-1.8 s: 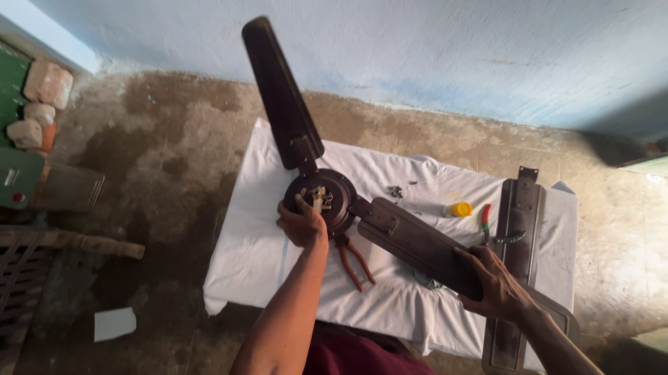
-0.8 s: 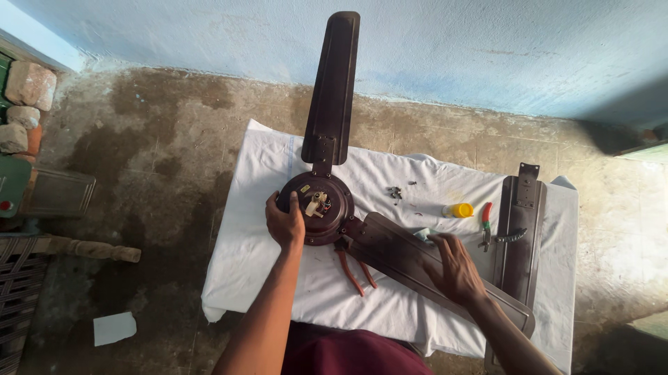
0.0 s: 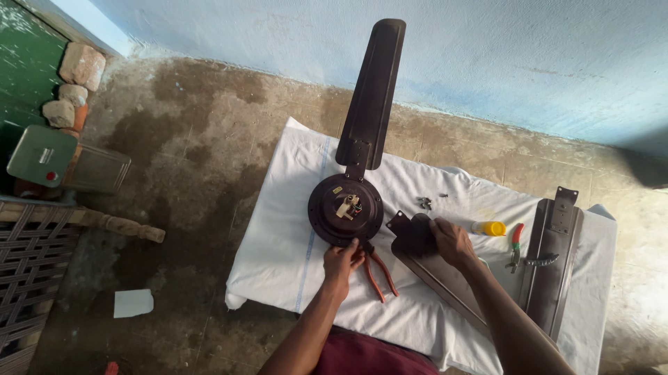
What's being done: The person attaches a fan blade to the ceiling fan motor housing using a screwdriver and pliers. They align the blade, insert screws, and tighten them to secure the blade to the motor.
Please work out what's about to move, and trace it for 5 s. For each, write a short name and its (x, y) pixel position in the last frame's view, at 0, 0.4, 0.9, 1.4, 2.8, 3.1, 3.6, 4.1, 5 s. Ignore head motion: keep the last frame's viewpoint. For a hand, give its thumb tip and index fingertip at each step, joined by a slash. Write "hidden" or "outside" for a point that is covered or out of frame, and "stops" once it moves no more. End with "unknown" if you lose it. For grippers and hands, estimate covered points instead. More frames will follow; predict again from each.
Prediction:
brown fan blade: (459, 283) (459, 292) (453, 288) (453, 287) (461, 301) (468, 296) (465, 298) (467, 299) (431, 302)
left hand: (357, 240)/(358, 244) (380, 247)/(382, 248) (380, 246)/(384, 250) (382, 244)/(385, 246) (385, 248)/(388, 251) (385, 247)/(389, 251) (386, 248)/(386, 251) (382, 252)/(381, 248) (381, 251)/(384, 250)
right hand: (433, 221)/(435, 227) (408, 227)/(411, 237) (427, 201)/(429, 193) (413, 204)/(418, 201) (377, 227)/(373, 222) (373, 234)/(375, 224) (375, 236)/(374, 227) (375, 233)/(382, 223) (372, 236)/(384, 237)

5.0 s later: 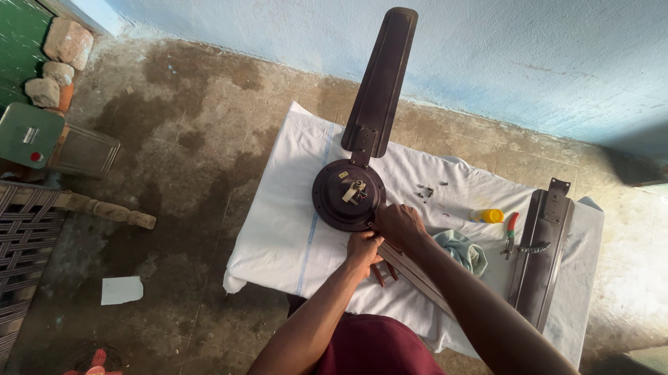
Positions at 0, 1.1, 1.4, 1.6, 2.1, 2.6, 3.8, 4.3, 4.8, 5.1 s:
brown fan blade: (430, 285) (426, 285) (425, 285) (425, 284) (423, 283) (445, 282) (456, 298) (462, 291) (462, 291) (432, 280)
left hand: (382, 236)/(384, 234) (382, 237)/(379, 233) (381, 237)/(377, 232) (381, 237)/(383, 234) (358, 226)/(356, 229) (342, 198)/(321, 196) (329, 215)/(321, 204) stops
right hand: (376, 220)/(387, 221) (375, 213)/(387, 217) (377, 216)/(387, 218) (377, 215)/(387, 216) (376, 212)/(387, 218) (413, 195)/(413, 190) (386, 278)/(396, 228) (393, 272)/(399, 223) (391, 275)/(400, 225) (406, 223)/(417, 204)

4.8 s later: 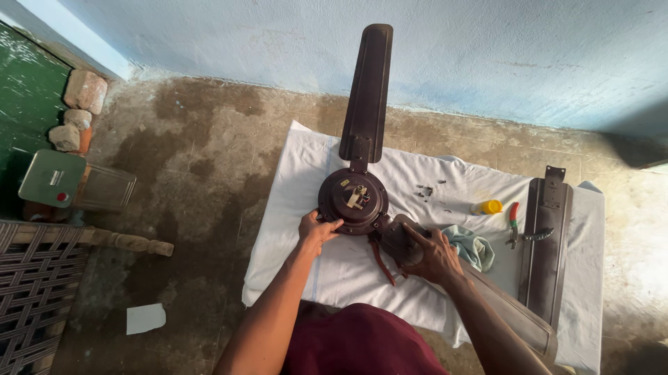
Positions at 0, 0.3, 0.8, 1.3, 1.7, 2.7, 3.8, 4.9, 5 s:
brown fan blade: (475, 284) (444, 277) (444, 277) (472, 279) (476, 283) (470, 279) (477, 284) (467, 284) (467, 284)
left hand: (341, 222)/(331, 212) (340, 224)/(332, 214) (341, 228)/(330, 216) (342, 225)/(332, 214) (342, 223)/(332, 212) (343, 223)/(332, 211) (389, 251)/(385, 249) (387, 251)/(395, 247) (385, 252)/(394, 247)
right hand: (402, 275)/(406, 226) (411, 223)/(420, 204) (414, 193)/(413, 189) (379, 227)/(377, 219) (381, 223)/(376, 218) (377, 222)/(374, 221) (384, 227)/(380, 220) (376, 228)/(385, 227) (376, 228)/(385, 227)

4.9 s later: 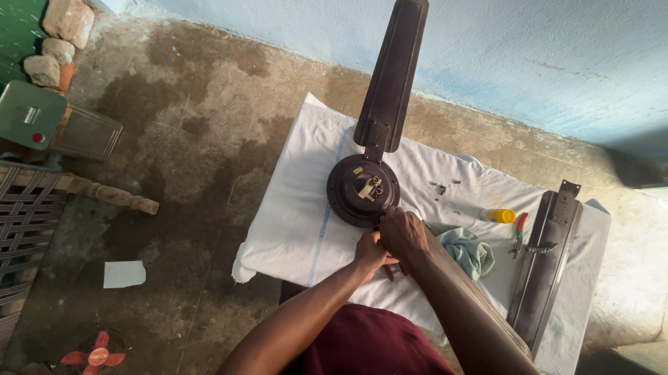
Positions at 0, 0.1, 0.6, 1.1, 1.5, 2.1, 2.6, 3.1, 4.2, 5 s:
green-handled screwdriver: hidden hidden hidden hidden hidden hidden hidden hidden (436, 209) (417, 208)
left hand: (389, 243)/(397, 240) (386, 244)/(396, 239) (343, 195)/(327, 194) (347, 196)/(333, 186) (349, 195)/(335, 187) (349, 194)/(335, 185) (349, 194)/(336, 184) (346, 195)/(332, 186) (379, 207)/(328, 178) (381, 205)/(327, 177)
right hand: (383, 220)/(392, 220) (383, 219)/(391, 220) (385, 217)/(392, 224) (383, 215)/(393, 223) (385, 214)/(393, 224) (387, 216)/(393, 225) (407, 217)/(409, 230) (444, 227)/(445, 221) (442, 221)/(444, 209) (427, 210)/(418, 206)

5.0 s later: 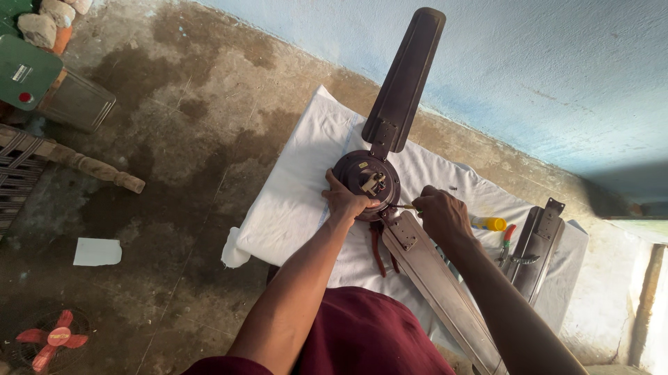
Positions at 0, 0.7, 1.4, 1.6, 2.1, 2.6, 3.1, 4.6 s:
right hand: (423, 211)/(414, 206) (412, 203)/(419, 201) (410, 205)/(412, 200) (409, 207)/(409, 202) (409, 204)/(414, 206) (408, 209)/(418, 210) (410, 203)/(412, 201) (410, 209)/(420, 210)

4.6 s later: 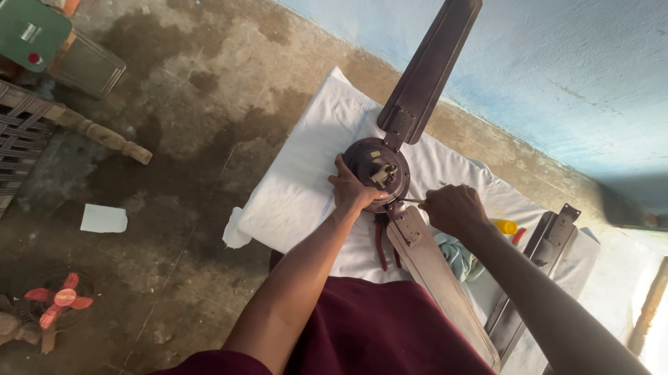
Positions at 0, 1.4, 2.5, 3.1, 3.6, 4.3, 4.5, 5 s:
green-handled screwdriver: (422, 202) (415, 198) (412, 205) (409, 198) (415, 203) (406, 200) (401, 199) (408, 203)
right hand: (422, 205)/(431, 207) (422, 199)/(422, 200) (418, 211)/(414, 209) (418, 202)/(418, 200) (416, 206)/(419, 204) (422, 212)/(412, 199) (414, 208)/(412, 201) (411, 202)/(410, 204)

